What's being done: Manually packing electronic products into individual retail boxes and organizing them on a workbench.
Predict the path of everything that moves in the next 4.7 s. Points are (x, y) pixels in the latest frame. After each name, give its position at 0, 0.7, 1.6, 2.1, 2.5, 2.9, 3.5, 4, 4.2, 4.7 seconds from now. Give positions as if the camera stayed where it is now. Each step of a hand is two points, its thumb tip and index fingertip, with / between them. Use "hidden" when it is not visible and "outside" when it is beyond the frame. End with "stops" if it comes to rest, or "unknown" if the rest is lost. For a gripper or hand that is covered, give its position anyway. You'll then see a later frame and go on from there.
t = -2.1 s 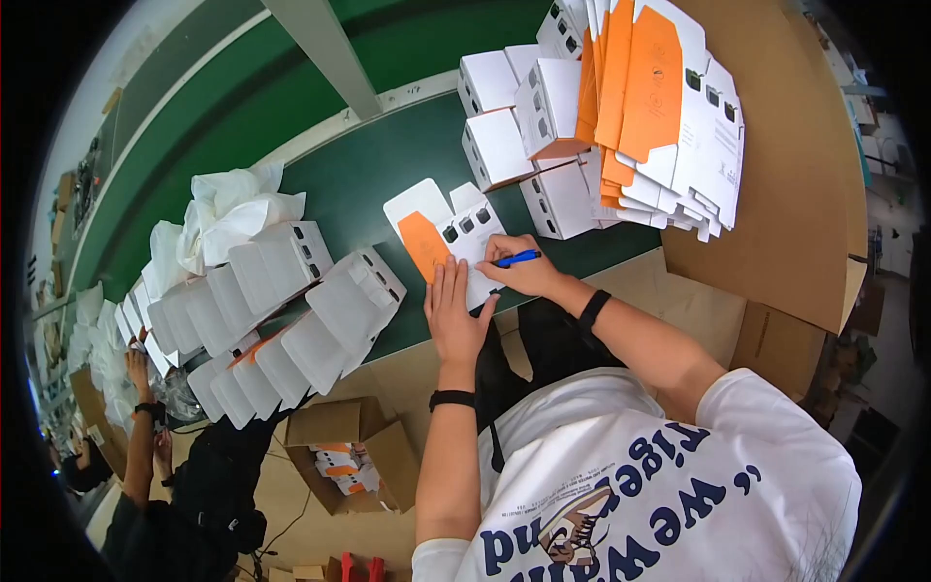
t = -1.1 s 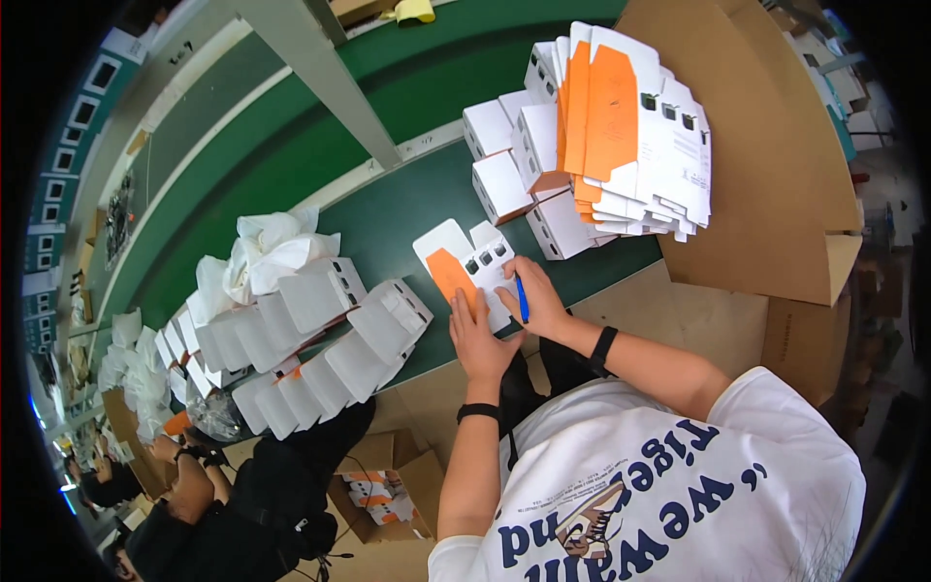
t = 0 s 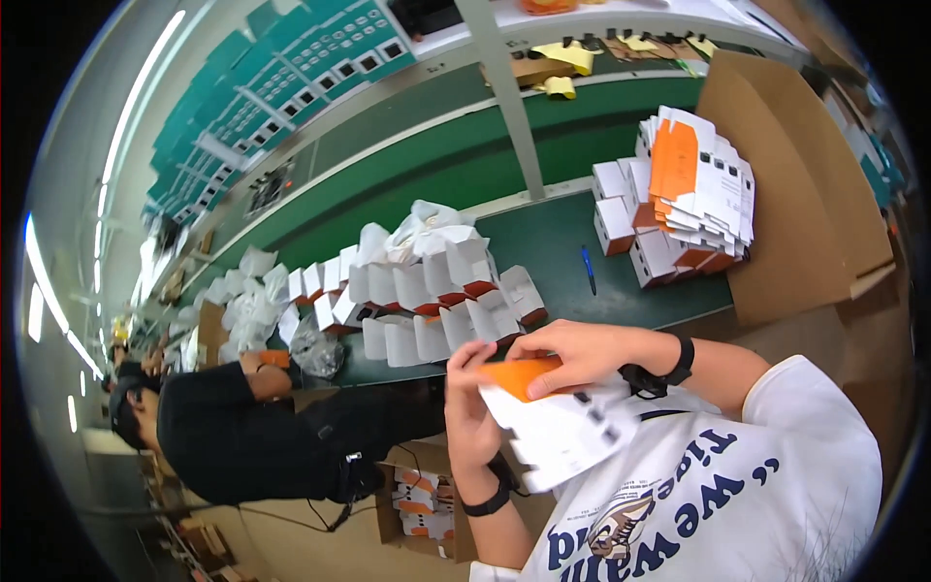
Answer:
white and orange folding carton: (556, 418) (597, 357) (539, 420) (430, 474) (439, 458) (459, 419) (474, 383) (484, 366) (482, 368) (554, 251)
left hand: (505, 395)/(484, 375) (644, 383)/(562, 372) (539, 423)/(495, 422) (446, 488)/(381, 470) (458, 467)/(417, 454) (472, 434)/(434, 440) (494, 393)/(417, 400) (548, 379)/(464, 396) (542, 377)/(471, 393) (347, 473)/(340, 456)
right hand: (531, 375)/(518, 351) (640, 375)/(595, 342) (538, 413)/(521, 357) (446, 495)/(408, 407) (447, 468)/(453, 431) (465, 431)/(461, 383) (483, 386)/(492, 377) (491, 360)/(459, 315) (493, 365)/(456, 318) (554, 242)/(565, 207)

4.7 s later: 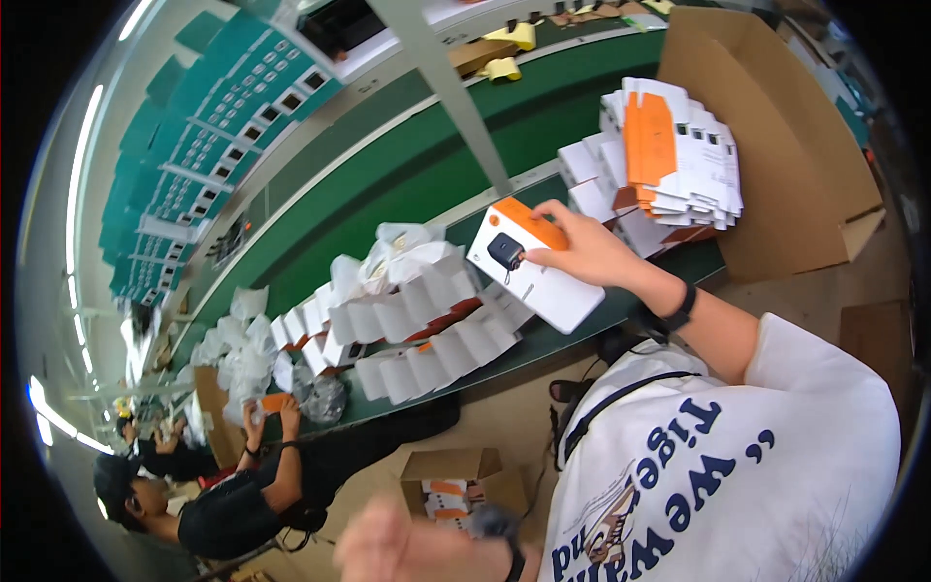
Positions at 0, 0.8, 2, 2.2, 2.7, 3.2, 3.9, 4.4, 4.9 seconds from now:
white and orange folding carton: (534, 265) (474, 266) hidden hidden hidden hidden hidden hidden hidden
stack of flat white and orange cartons: (678, 151) (678, 151) (662, 160) (663, 155) (689, 143) (660, 311) (615, 293) (585, 286) (559, 296)
left hand: (388, 552)/(377, 538) (388, 479)/(391, 458) (631, 168)/(603, 190) (649, 172)/(615, 184) (673, 229)/(655, 192) (597, 334)/(634, 322) (613, 332)/(581, 297) (563, 365)/(548, 358) (565, 336)/(549, 343)
right hand: (532, 257)/(536, 215) (442, 229)/(465, 239) (683, 163)/(717, 148) (685, 167)/(715, 151) (727, 192)/(746, 137) (668, 249)/(633, 252) (658, 319)/(625, 270) (584, 290)/(605, 259) (554, 291)/(562, 271)

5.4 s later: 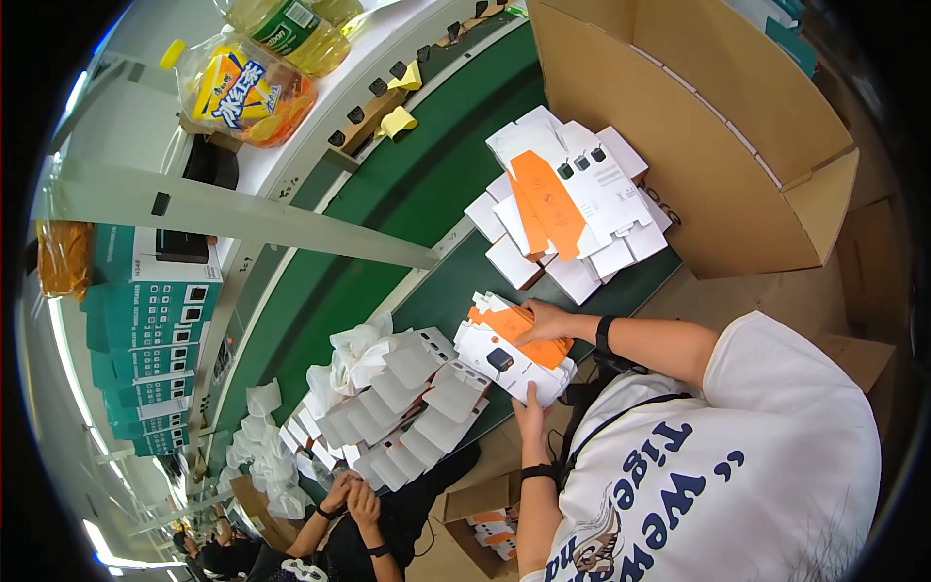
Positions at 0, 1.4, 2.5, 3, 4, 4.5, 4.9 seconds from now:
stack of flat white and orange cartons: (514, 349) (528, 308) (527, 326) (519, 341) stops
white and orange folding carton: hidden hidden hidden (492, 386) (453, 533) (457, 541) (454, 546)
left hand: (531, 382)/(523, 383) (535, 346)/(524, 351) (524, 368)/(520, 370) (508, 431)/(511, 430) (464, 542)/(416, 528) (464, 536)/(458, 540) (442, 562)/(428, 548)
right hand: (515, 347)/(522, 314) (579, 290)/(570, 283) (570, 308)/(575, 295) (502, 376)/(487, 320) (477, 542)/(434, 502) (471, 553)/(437, 526) (466, 551)/(468, 528)

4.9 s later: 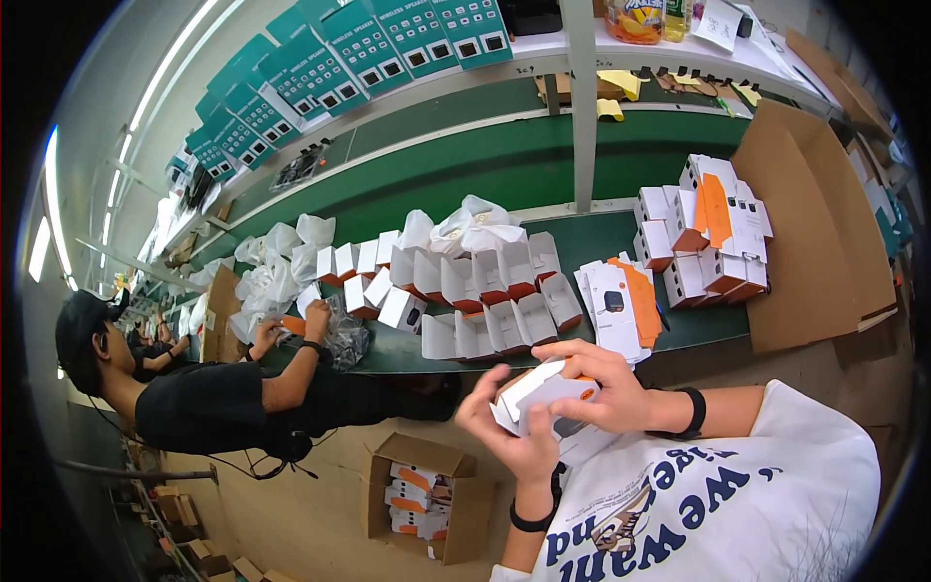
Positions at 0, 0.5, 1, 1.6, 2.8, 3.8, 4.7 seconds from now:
white and orange folding carton: (545, 400) (550, 401) (524, 423) (471, 408) hidden hidden hidden
closed white and orange box: (403, 310) (403, 310) (403, 310) (403, 310) (403, 310) (403, 302) (381, 307)
left hand: (537, 404)/(501, 396) (575, 421)/(524, 412) (569, 430)/(514, 445) (447, 414)/(460, 398) (456, 403)/(461, 408) (423, 323)/(395, 276) (381, 304)/(365, 301)
right hand: (553, 413)/(566, 390) (559, 404)/(553, 389) (535, 425)/(496, 366) (500, 457)/(481, 409) (492, 359)/(494, 354) (457, 324)/(460, 324) (406, 346)/(388, 294)

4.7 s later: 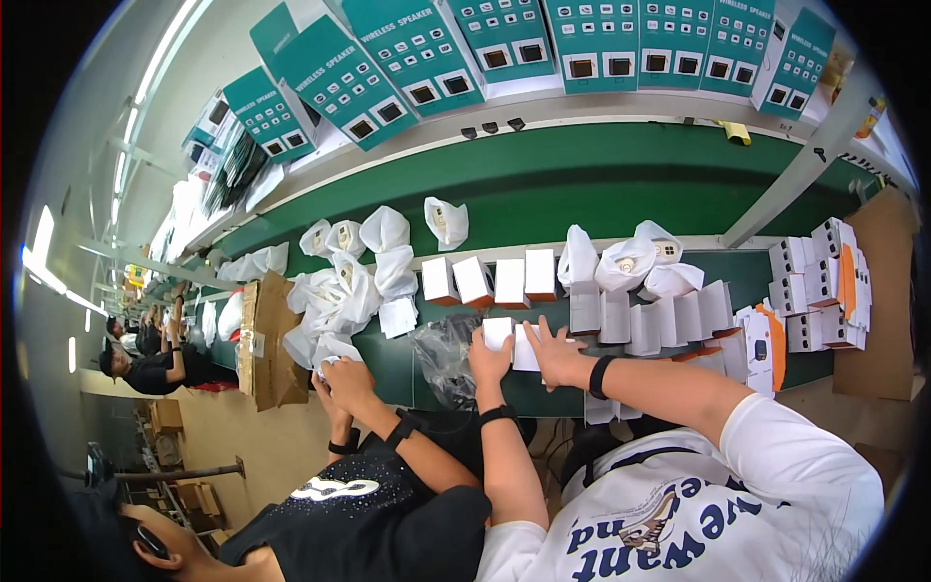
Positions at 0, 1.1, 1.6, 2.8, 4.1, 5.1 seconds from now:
closed white and orange box: (439, 281) (439, 281) (439, 281) (439, 281) (441, 272) (445, 328)
closed white and orange box: (473, 281) (473, 281) (473, 281) (473, 281) (467, 277) (478, 351)
closed white and orange box: (511, 282) (506, 276) (517, 285) (521, 344) (528, 351) (523, 352)
closed white and orange box: (541, 275) (537, 278) (552, 284) (553, 347) stops
left hand: (511, 334)/(483, 326) (524, 306)/(527, 257) (539, 313)/(544, 260) (539, 379)/(541, 318) (484, 277)/(432, 259) (460, 324)/(436, 312)
right hand: (551, 390)/(525, 325) (532, 385)/(523, 330) (546, 382)/(535, 324) (565, 387)/(573, 331) (567, 386)/(566, 322) (563, 381)/(557, 319)

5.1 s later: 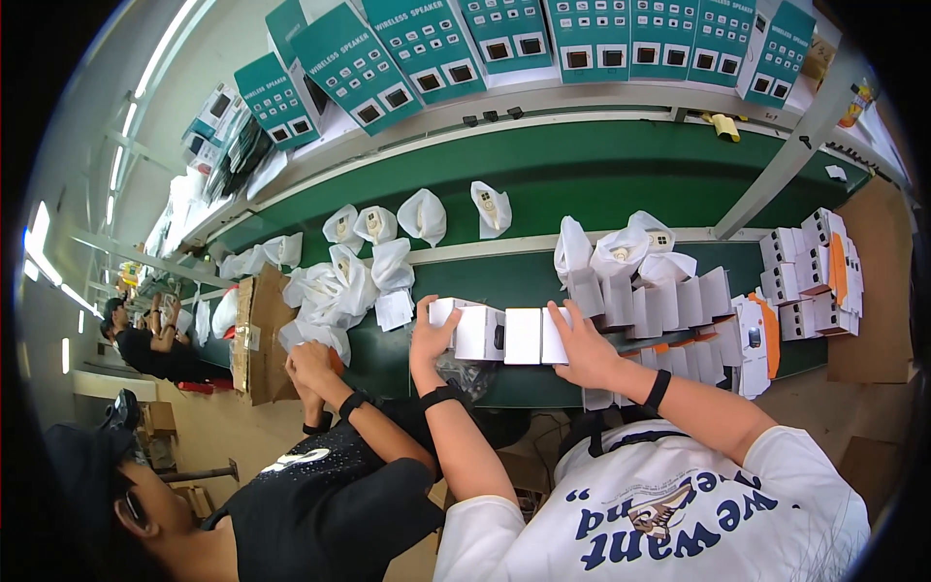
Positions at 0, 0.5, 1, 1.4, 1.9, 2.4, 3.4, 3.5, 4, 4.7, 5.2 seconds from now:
closed white and orange box: (444, 316) (437, 323) (510, 308) (507, 310) (477, 332) (450, 318) (397, 287) (466, 247) (745, 280) hidden hidden
closed white and orange box: (479, 333) (505, 334) (505, 334) (492, 348) (474, 364) hidden hidden hidden (784, 222) (767, 211) (772, 234)
closed white and orange box: (522, 336) (523, 333) (533, 336) (532, 337) (509, 354) (485, 341) (481, 311) (540, 285) (747, 213) (734, 234) (739, 245)
closed white and orange box: (554, 335) (555, 334) (564, 331) (565, 332) (539, 348) (512, 337) (523, 312) (580, 293) (768, 263) (754, 246) (756, 246)
left hand: (460, 311)/(435, 300) (452, 323)/(420, 303) (481, 303)/(462, 278) (469, 307)/(490, 317) (459, 350)/(460, 345) (450, 332)/(458, 325) (399, 313)/(417, 312) (438, 278)/(457, 279) (693, 173)/(703, 189) (703, 193)/(717, 207) (693, 208)/(708, 225)
right hand: (562, 366)/(556, 304) (561, 365)/(554, 304) (585, 346)/(592, 326) (579, 333)/(573, 340) (550, 329)/(535, 336) (556, 315)/(539, 320) (593, 284)/(560, 283) (645, 274)/(620, 266) (781, 243)/(759, 241) (766, 213)/(743, 226) (788, 237)/(773, 243)

